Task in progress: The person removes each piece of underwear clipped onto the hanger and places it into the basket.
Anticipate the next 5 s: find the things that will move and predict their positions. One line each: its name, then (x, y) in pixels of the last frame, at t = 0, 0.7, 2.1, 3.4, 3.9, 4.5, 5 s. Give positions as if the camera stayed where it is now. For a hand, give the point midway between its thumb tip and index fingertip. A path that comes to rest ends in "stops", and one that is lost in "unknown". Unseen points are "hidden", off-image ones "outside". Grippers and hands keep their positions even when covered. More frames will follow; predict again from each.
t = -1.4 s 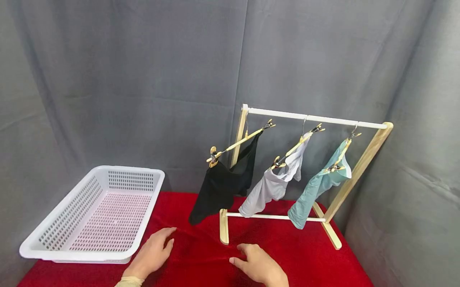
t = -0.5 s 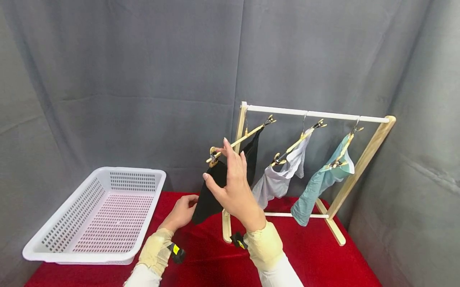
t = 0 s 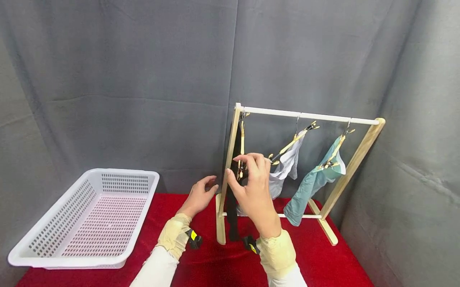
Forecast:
black underwear: (232, 199) (236, 180) (244, 186) (288, 240) (267, 237) (259, 241) (240, 244)
wooden clip hanger: (242, 142) (245, 143) (258, 146) (283, 188) (264, 191) (246, 200) (222, 208)
left hand: (219, 179) (228, 176) (228, 177) (227, 177) (216, 180) (195, 184) (184, 190)
right hand: (232, 164) (248, 171) (262, 182) (317, 214) (300, 212) (282, 214) (259, 215)

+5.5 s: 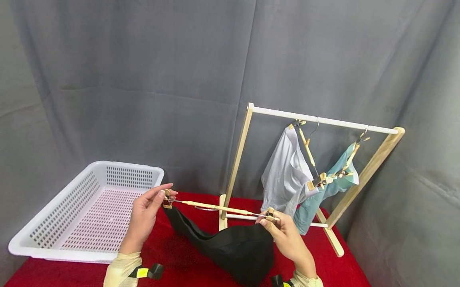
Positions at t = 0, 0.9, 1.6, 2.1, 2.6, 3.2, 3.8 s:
black underwear: (231, 247) (224, 239) (223, 237) (219, 250) stops
left hand: (174, 186) (178, 187) (178, 187) (176, 185) (182, 190) (185, 199) (184, 200)
right hand: (258, 217) (259, 203) (263, 199) (259, 200) stops

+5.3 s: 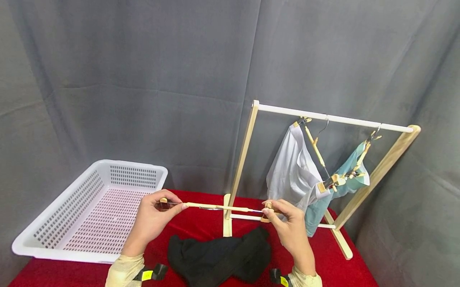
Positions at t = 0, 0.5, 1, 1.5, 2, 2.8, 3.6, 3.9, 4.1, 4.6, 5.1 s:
black underwear: (219, 258) (219, 258) (219, 258) (219, 258) (219, 258) (230, 260) (223, 241) (221, 233) (220, 232) (209, 224) (192, 204)
wooden clip hanger: (216, 206) (218, 213) (219, 212) (234, 200) (246, 192) (273, 193) (271, 195) (269, 194) (265, 194) stops
left hand: (188, 200) (190, 201) (188, 192) (195, 195) (221, 230) (226, 258) (220, 221) (216, 215) (216, 214) (204, 203) (190, 185)
right hand: (263, 204) (249, 218) (247, 219) (263, 214) (276, 211) (298, 216) (299, 217) (295, 216) (292, 214) (290, 214) (288, 213)

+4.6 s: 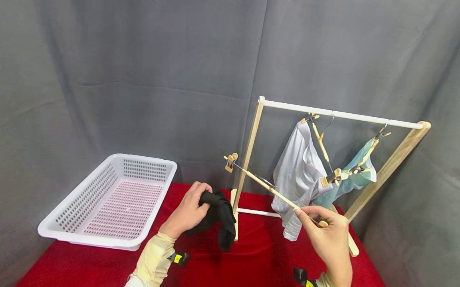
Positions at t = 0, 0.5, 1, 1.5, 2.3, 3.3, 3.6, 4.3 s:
black underwear: (216, 214) (200, 195) (175, 175) (154, 177) (131, 183) (128, 197) (129, 198) (128, 208)
left hand: (211, 196) (198, 179) (172, 163) (151, 162) (125, 168) (128, 180) (130, 185) (136, 186)

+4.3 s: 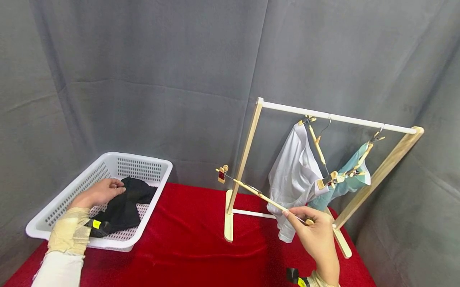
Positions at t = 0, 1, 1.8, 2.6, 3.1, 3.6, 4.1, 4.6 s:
wooden clip hanger: (259, 195) (264, 198) (281, 194) (292, 190) (295, 182) (296, 160) (297, 140) (290, 134)
left hand: (130, 186) (176, 172) (225, 182) (240, 176) stops
right hand: (284, 210) (291, 211) (308, 215) (315, 212) (313, 206) (310, 183) (306, 163) (296, 155)

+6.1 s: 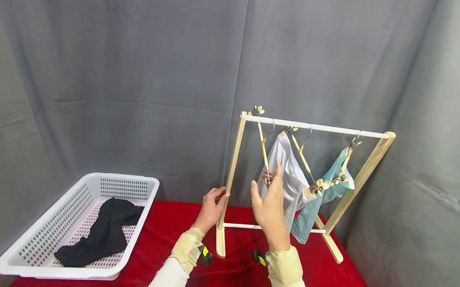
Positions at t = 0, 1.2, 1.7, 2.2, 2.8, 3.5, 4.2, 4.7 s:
light grey underwear: (289, 175) (289, 175) (280, 188) (280, 186) (280, 186) (288, 188) (286, 231) (279, 234)
wooden clip hanger: (300, 153) (300, 153) (299, 150) (299, 149) (301, 150) (308, 153) (293, 186) (284, 197)
right hand: (265, 170) (319, 179) (303, 178) (299, 179) (302, 178) (310, 183) (314, 211) (312, 217)

